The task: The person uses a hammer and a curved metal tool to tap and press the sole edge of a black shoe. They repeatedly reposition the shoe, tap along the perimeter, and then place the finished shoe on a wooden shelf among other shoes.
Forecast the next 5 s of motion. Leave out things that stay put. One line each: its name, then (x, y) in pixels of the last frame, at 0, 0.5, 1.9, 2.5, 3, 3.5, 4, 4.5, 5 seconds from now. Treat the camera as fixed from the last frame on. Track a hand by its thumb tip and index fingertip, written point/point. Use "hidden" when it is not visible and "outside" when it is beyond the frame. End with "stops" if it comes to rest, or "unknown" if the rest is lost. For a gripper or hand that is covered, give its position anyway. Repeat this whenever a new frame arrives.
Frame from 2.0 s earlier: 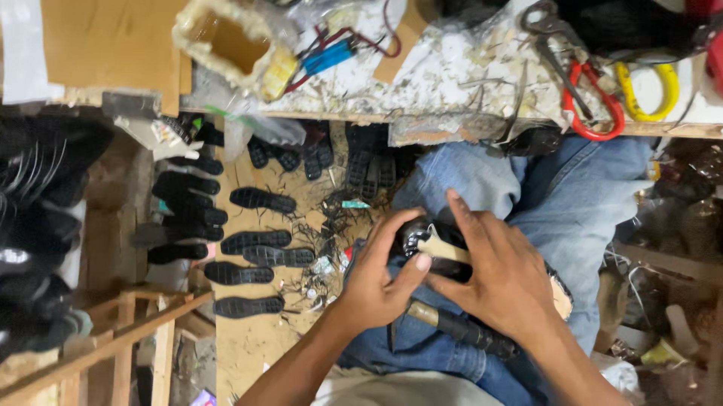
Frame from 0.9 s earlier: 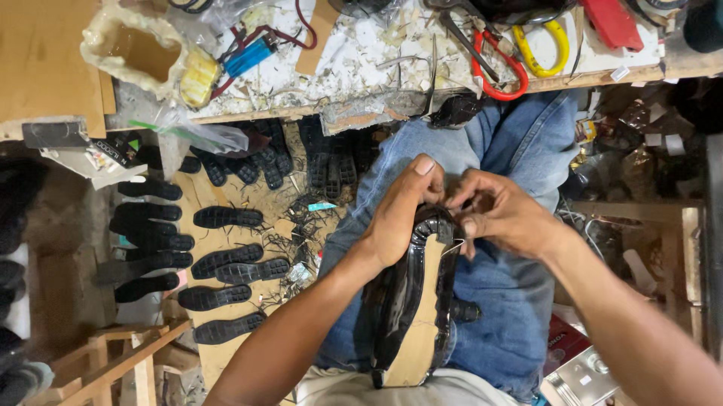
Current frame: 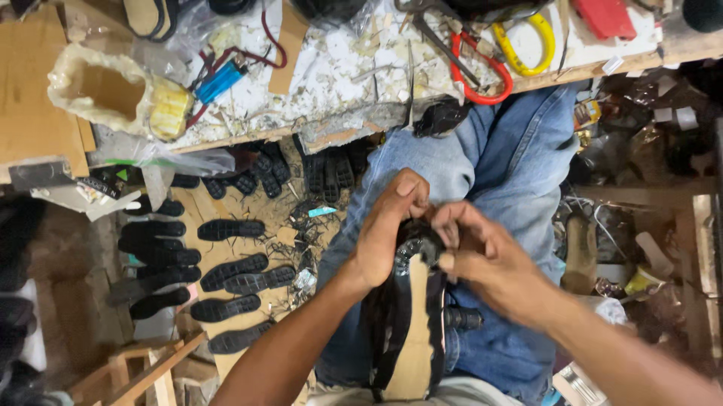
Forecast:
black shoe on a last with tan insole: (409, 310) (410, 316) (406, 309) (488, 241) (484, 246) (467, 246) (466, 232) (463, 227) (448, 240)
cobbler's hammer with black-wrapped handle: (461, 318) (461, 318) hidden (399, 299) (498, 310) (532, 277) (499, 286) (529, 271) (418, 356)
left hand: (408, 185)/(418, 206) (406, 187)/(416, 208) (394, 174)/(411, 192) (437, 252)/(416, 193) (432, 268)/(416, 204) (423, 269)/(400, 191) (420, 259)/(397, 182) (406, 251)/(388, 193) (388, 258)/(378, 220)
right hand: (442, 260)/(436, 230) (438, 255)/(433, 234) (414, 249)/(422, 217) (410, 333)/(416, 303) (465, 373)/(450, 334) (528, 351)/(498, 344) (464, 319)/(443, 296) (496, 297)/(481, 318) (442, 376)/(451, 355)

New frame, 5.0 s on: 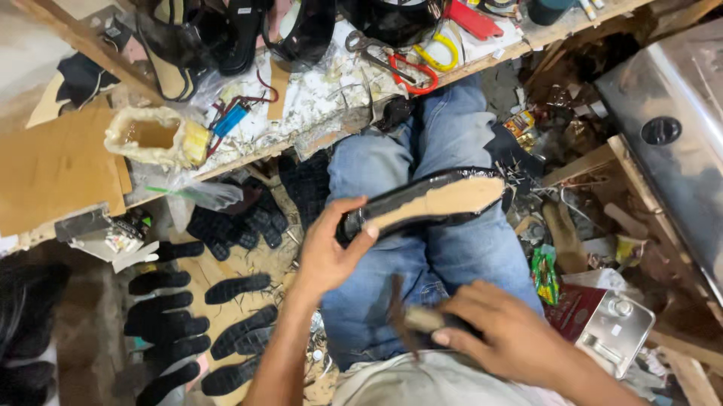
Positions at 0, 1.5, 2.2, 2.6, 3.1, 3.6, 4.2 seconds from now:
black shoe on a last with tan insole: (424, 203) (376, 219) (401, 214) (425, 194) (413, 200) (421, 206) (412, 200)
tan cardboard strip: hidden hidden (420, 123) (507, 175) (409, 205) (414, 211) (399, 204)
left hand: (380, 228)/(366, 203) (116, 207)/(93, 197) (359, 253)/(341, 206) (386, 225)/(360, 178) (388, 229)/(366, 186) (393, 214)/(373, 200) (386, 208)/(365, 189)
right hand: (450, 316)/(454, 299) (350, 145)/(337, 122) (411, 157)/(403, 156) (528, 205)/(519, 195) (444, 197)/(436, 188) (441, 209)/(437, 195) (419, 198)/(413, 143)

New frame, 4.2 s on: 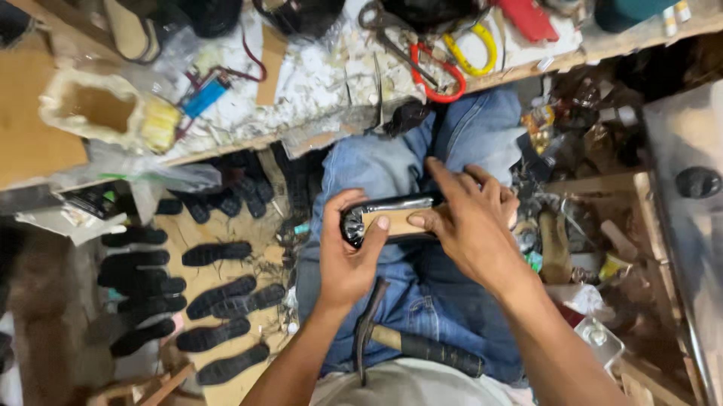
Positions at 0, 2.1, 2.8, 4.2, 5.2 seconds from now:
black shoe on a last with tan insole: (416, 218) outside stops
left hand: (386, 221)/(364, 194) outside unknown

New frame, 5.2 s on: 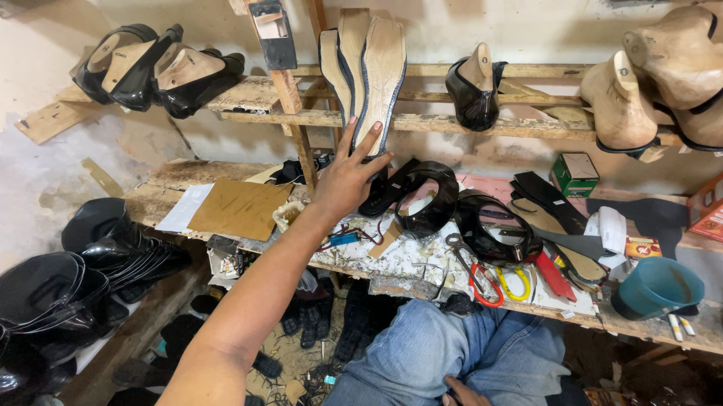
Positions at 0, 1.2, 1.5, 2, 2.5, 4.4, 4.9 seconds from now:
stack of tan insoles with black edges: (366, 79) (342, 44) (350, 66) (345, 87) (347, 85) (336, 125) (336, 125)
glossy black shoe upper: (495, 229) (495, 229) (495, 229) (495, 229) (495, 229) (495, 229) (511, 247)
left hand: (359, 175)/(390, 159) (341, 99)/(358, 85) (349, 127)/(363, 117) (359, 136)/(368, 127) (365, 137)/(374, 127) (330, 354)/(340, 348) (402, 323)/(407, 305)
right hand: (423, 376)/(429, 351) (427, 377)/(430, 351) (431, 377)/(434, 354) (445, 376)/(446, 356) (445, 383)/(448, 356) unknown

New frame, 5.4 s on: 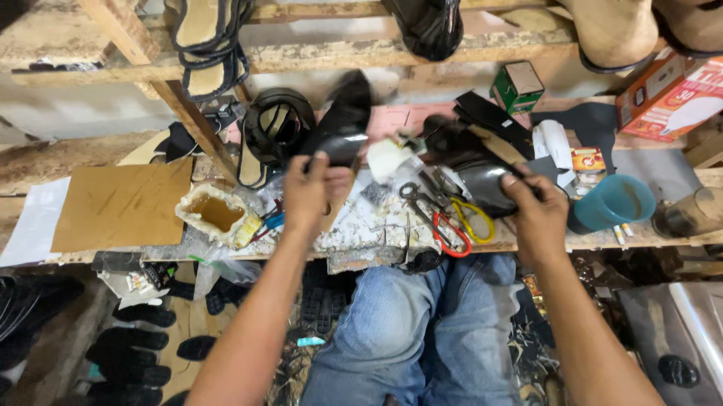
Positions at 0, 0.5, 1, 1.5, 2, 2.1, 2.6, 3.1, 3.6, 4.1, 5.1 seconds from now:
glossy black shoe upper: (480, 167) (479, 161) (488, 164) (573, 176) (580, 217) (554, 225) (528, 219) (418, 213) (352, 212) (417, 381) (403, 398)
glossy black shoe upper: (341, 122) (379, 131) (354, 147) stops
bare wooden shoe last: (691, 23) (691, 23) (691, 23) (691, 23) (691, 23) (691, 23) (691, 23) (691, 23) (691, 23) (683, 45) (666, 90)
small white paper piece: (551, 142) (551, 142) (551, 142) (530, 206) (509, 268) (504, 260) (414, 119) (407, 120) stops
dark grey strip of material: (542, 169) hidden hidden hidden (490, 236) (461, 210) (370, 125) (372, 134) (375, 141) stops
left hand: (324, 154)/(328, 162) (340, 194)/(331, 181) (418, 191)/(426, 169) (412, 188)/(414, 178) (461, 232)/(463, 202) (484, 257)/(480, 229) (399, 112)/(362, 105) (350, 164)/(364, 152) (275, 196)/(287, 179) (452, 358)/(458, 320) (415, 275)/(421, 235)
right hand: (506, 183)/(511, 186) (497, 186)/(509, 184) (521, 187)/(536, 185) (648, 206)/(651, 187) (709, 262)/(691, 275) (677, 258)/(651, 267) (549, 324)/(606, 330) (513, 253)/(488, 236) (467, 173)/(477, 147) unknown

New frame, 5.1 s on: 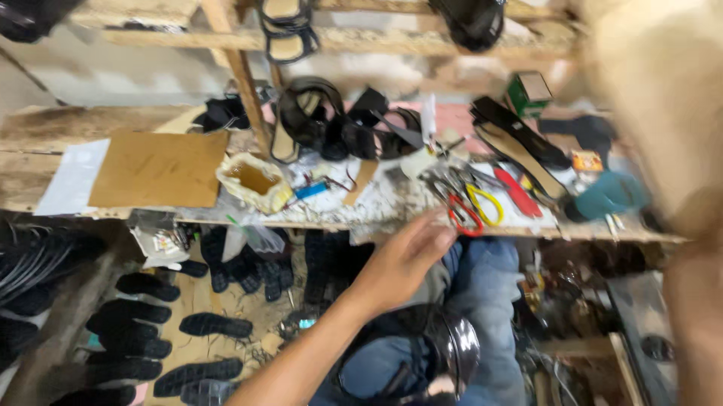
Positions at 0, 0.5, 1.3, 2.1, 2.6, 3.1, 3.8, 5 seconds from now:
glossy black shoe upper: (407, 355) (407, 355) (721, 376) hidden hidden outside (459, 376) (462, 307)
bare wooden shoe last: (661, 101) (513, 259) (459, 314) stops
left hand: (442, 240)/(444, 211) (488, 218)/(500, 219) (488, 292)/(492, 279) (389, 317)/(403, 283) (362, 309)/(352, 276) (404, 287)/(404, 266) (445, 344)/(462, 308) (410, 325)/(392, 286)
right hand: (680, 218)/(695, 202) (593, 286)/(553, 252) outside unknown

